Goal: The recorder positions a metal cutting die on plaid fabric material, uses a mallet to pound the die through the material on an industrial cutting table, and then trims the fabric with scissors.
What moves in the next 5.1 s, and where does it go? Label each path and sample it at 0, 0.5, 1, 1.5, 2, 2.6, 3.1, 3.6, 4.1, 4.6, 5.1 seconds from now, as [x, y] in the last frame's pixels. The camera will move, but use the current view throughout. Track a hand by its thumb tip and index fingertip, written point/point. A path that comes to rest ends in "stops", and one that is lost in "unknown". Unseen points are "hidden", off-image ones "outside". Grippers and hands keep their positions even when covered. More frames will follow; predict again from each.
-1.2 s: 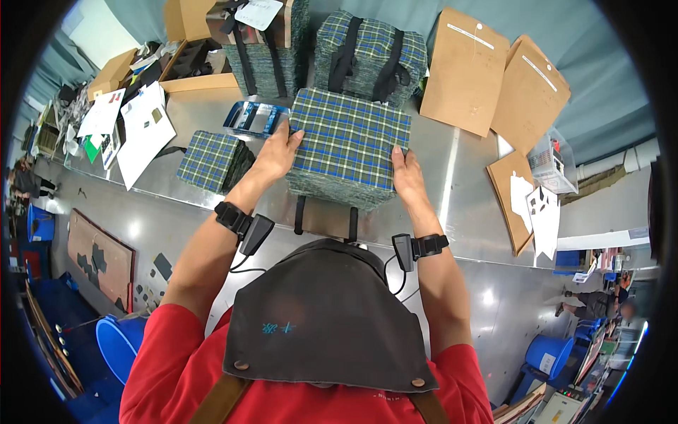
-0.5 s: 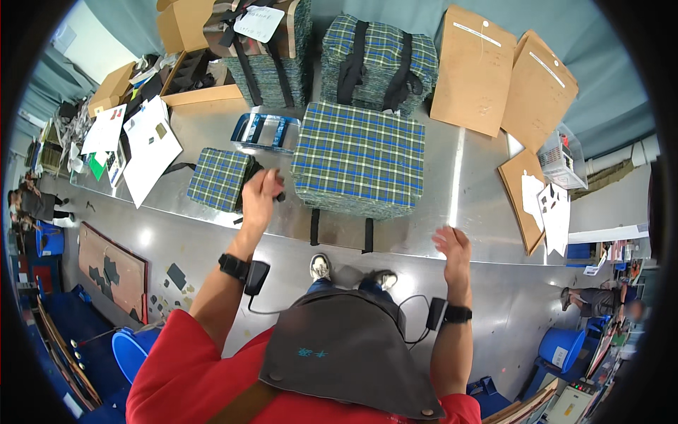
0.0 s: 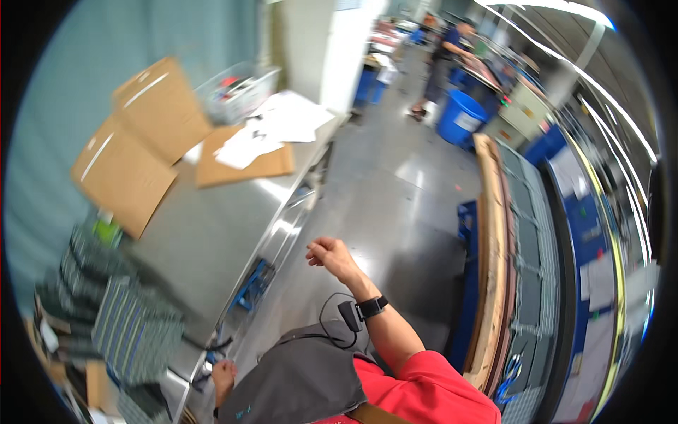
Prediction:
blue-handled scissors: [512, 371] [512, 371] [512, 371] [512, 371] [515, 369] [520, 374] [530, 362] [526, 343] hidden hidden hidden
left hand: [233, 358]/[237, 361] [316, 254]/[315, 260] [473, 267]/[470, 273] [477, 284]/[476, 288] [490, 255]/[489, 252] [486, 255]/[487, 255] [507, 259]/[503, 257] [541, 285]/[545, 285] stops
right hand: [317, 239]/[314, 245] [479, 231]/[472, 234] [533, 215]/[529, 217] [552, 278]/[549, 281] [504, 377]/[505, 381] [508, 378]/[501, 388] [526, 359]/[512, 380] [517, 355]/[515, 364] [546, 300]/[550, 303] stops

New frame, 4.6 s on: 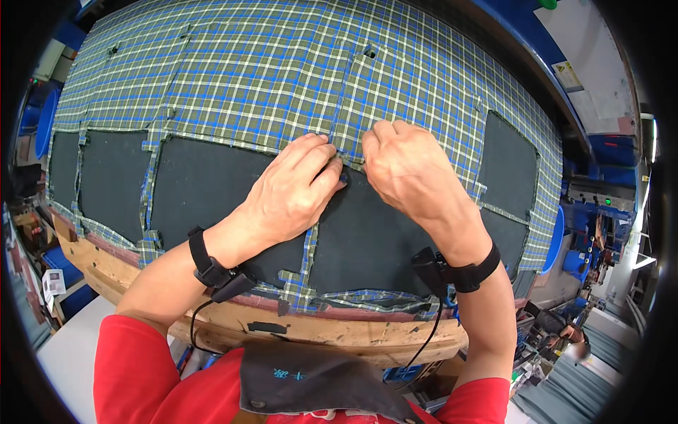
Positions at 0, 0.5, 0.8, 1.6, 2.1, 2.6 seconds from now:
cut plaid fabric panel: [415, 106] [412, 108] [419, 108] [426, 109] [438, 118] [434, 121]
left hand: [332, 185]/[341, 164] [335, 186]/[345, 161] [335, 184]/[344, 159] [336, 185]/[342, 160] [351, 143]/[356, 122] [389, 80]/[386, 75]
right hand: [378, 156]/[382, 155] [389, 151]/[384, 131] [360, 149]/[361, 131] [385, 114]/[390, 125] [401, 117]/[400, 122] [381, 135]/[387, 127]

